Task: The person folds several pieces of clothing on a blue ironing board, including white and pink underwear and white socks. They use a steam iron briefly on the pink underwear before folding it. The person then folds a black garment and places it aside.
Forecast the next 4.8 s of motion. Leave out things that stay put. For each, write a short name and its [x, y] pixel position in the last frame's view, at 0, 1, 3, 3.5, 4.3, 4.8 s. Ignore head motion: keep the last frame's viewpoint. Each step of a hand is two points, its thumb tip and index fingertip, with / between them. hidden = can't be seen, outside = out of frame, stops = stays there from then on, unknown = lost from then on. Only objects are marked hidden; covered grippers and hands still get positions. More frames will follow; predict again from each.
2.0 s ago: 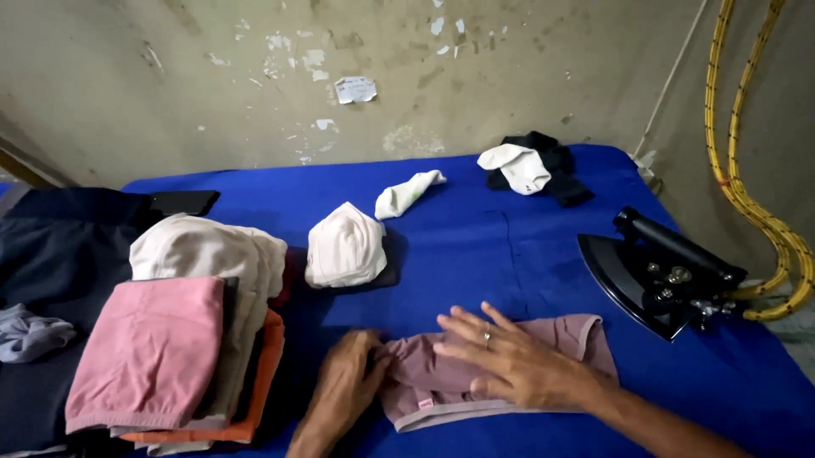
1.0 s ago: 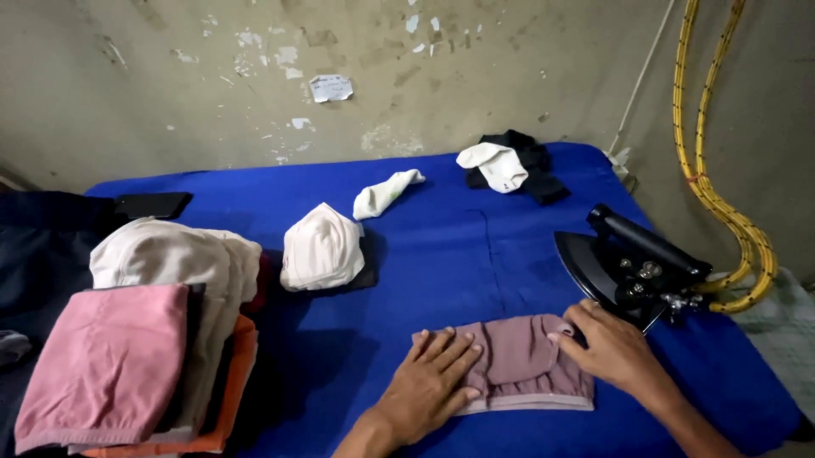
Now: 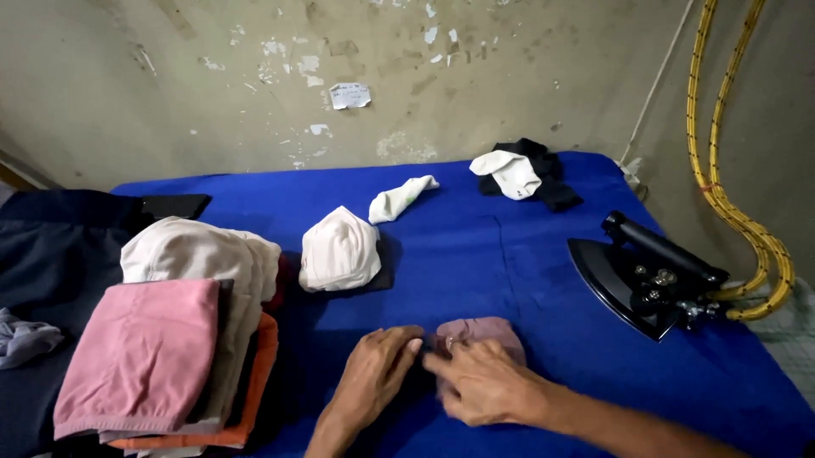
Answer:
mauve pink underwear: [481, 346] [425, 338] [330, 252] stops
white sock with green mark: [400, 198] [400, 198] [410, 208] [450, 194] [413, 265] [413, 265]
white sock with dark logo: [508, 173] [508, 173] [508, 173] [473, 172] [436, 275] [446, 286]
left hand: [417, 345]/[422, 335] [364, 330]/[361, 306] unknown
right hand: [439, 400]/[426, 359] [449, 325]/[431, 306] [414, 214]/[416, 215] [468, 201]/[471, 195] [464, 310]/[465, 307] [478, 278]/[474, 271]

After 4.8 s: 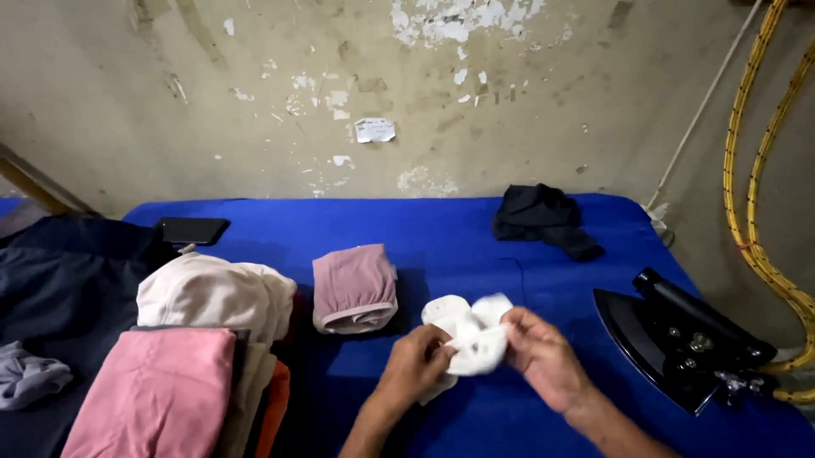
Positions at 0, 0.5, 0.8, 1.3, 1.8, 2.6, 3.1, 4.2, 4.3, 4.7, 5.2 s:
white sock with dark logo: [479, 341] [475, 358] [467, 356] [485, 365] [474, 375] [479, 352] [481, 386] [493, 343] [491, 335] [493, 374] [490, 426]
left hand: [450, 353]/[449, 346] [472, 372]/[463, 350] [451, 362]/[450, 336] [471, 370]/[471, 343] [443, 363]/[447, 323] [453, 363]/[459, 330] [459, 395]/[474, 318] [461, 362]/[455, 310] [445, 352]/[447, 313] [434, 367]/[439, 326] outside/[461, 426]
right hand: [511, 332]/[506, 324] [492, 354]/[485, 344] [487, 356]/[482, 349] [504, 359]/[486, 339] [471, 382]/[466, 357] [488, 361]/[482, 327] [486, 352]/[473, 347] [530, 309]/[541, 315] [543, 305]/[548, 311] [584, 366]/[552, 331] outside/[506, 421]

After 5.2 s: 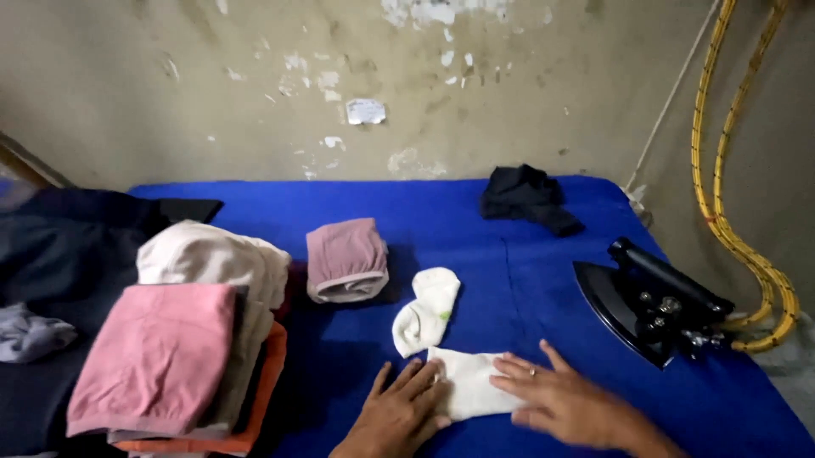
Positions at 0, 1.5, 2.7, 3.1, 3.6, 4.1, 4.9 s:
white sock with green mark: [427, 310] [455, 307] [469, 304] [451, 297] [466, 305] [494, 301] [479, 328]
white sock with dark logo: [474, 383] [491, 393] stops
left hand: [444, 423]/[447, 386] [454, 306]/[449, 319] [470, 327]/[454, 298] [438, 314]/[444, 275] [437, 302]/[435, 264] [501, 324]/[496, 296] [471, 346]/[470, 298]
right hand: [512, 417]/[489, 380] [464, 300]/[474, 317] [485, 298]/[470, 282] [478, 308]/[467, 279] [478, 314]/[473, 279] [493, 286]/[492, 255] [478, 295]/[475, 288]

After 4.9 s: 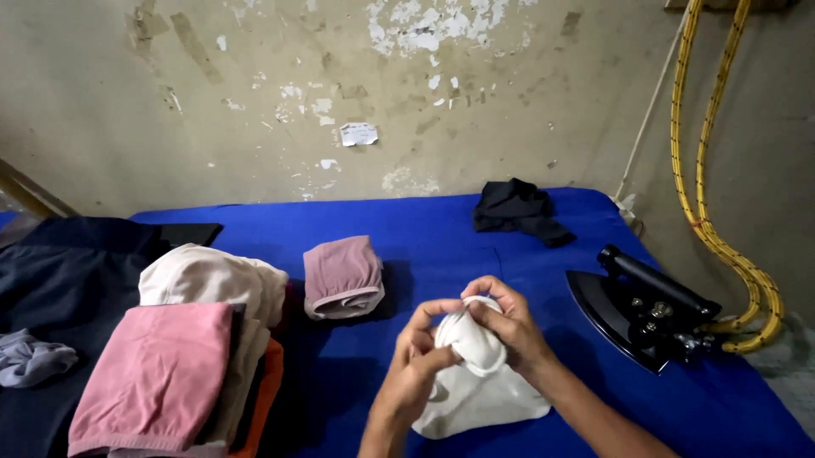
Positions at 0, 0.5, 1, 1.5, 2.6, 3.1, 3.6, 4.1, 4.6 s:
white sock with green mark: [471, 337] [451, 328] [439, 323] [460, 328] [459, 347] [475, 359] [468, 365] [479, 368] [474, 386]
left hand: [463, 355]/[461, 307] [450, 326]/[433, 284] [459, 331]/[432, 289] [446, 348]/[440, 304] [403, 357]/[398, 325] [413, 346]/[413, 343] [434, 383]/[433, 350] [419, 353]/[429, 332] [419, 382]/[432, 368]
right hand: [469, 305]/[467, 298] [488, 293]/[478, 290] [459, 323]/[456, 324] [490, 304]/[484, 311] [535, 323]/[527, 338] [535, 331]/[533, 319] [502, 365]/[509, 365] [524, 329]/[518, 321] [523, 360]/[519, 361]

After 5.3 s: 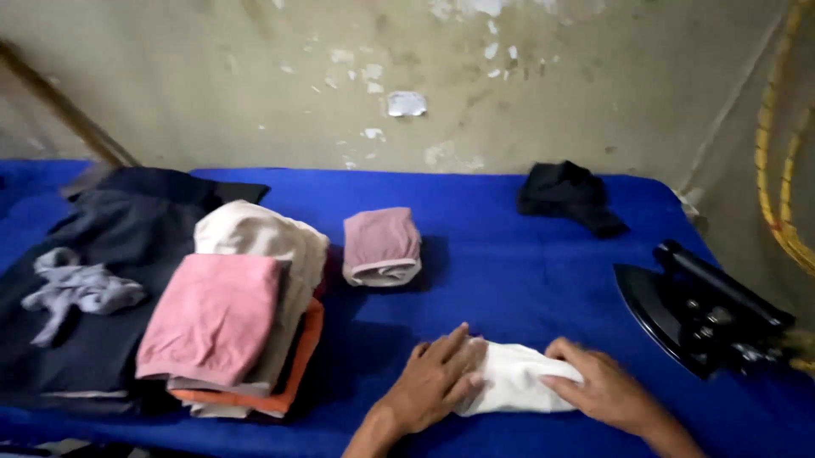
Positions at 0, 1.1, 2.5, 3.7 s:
white sock with green mark: [512, 374] [472, 205] [476, 223] [476, 223]
white sock with dark logo: [512, 388] [472, 213] [475, 229] [475, 229]
black garment: [567, 196] [567, 196] [475, 329] [479, 323]
black steam iron: [700, 309] [700, 309] [700, 309] outside
left hand: [476, 381]/[482, 343] [416, 309]/[413, 272] [458, 369]/[440, 307] [429, 342]/[444, 329]
right hand: [545, 381]/[549, 369] [505, 213]/[508, 210] [518, 289]/[503, 283] outside

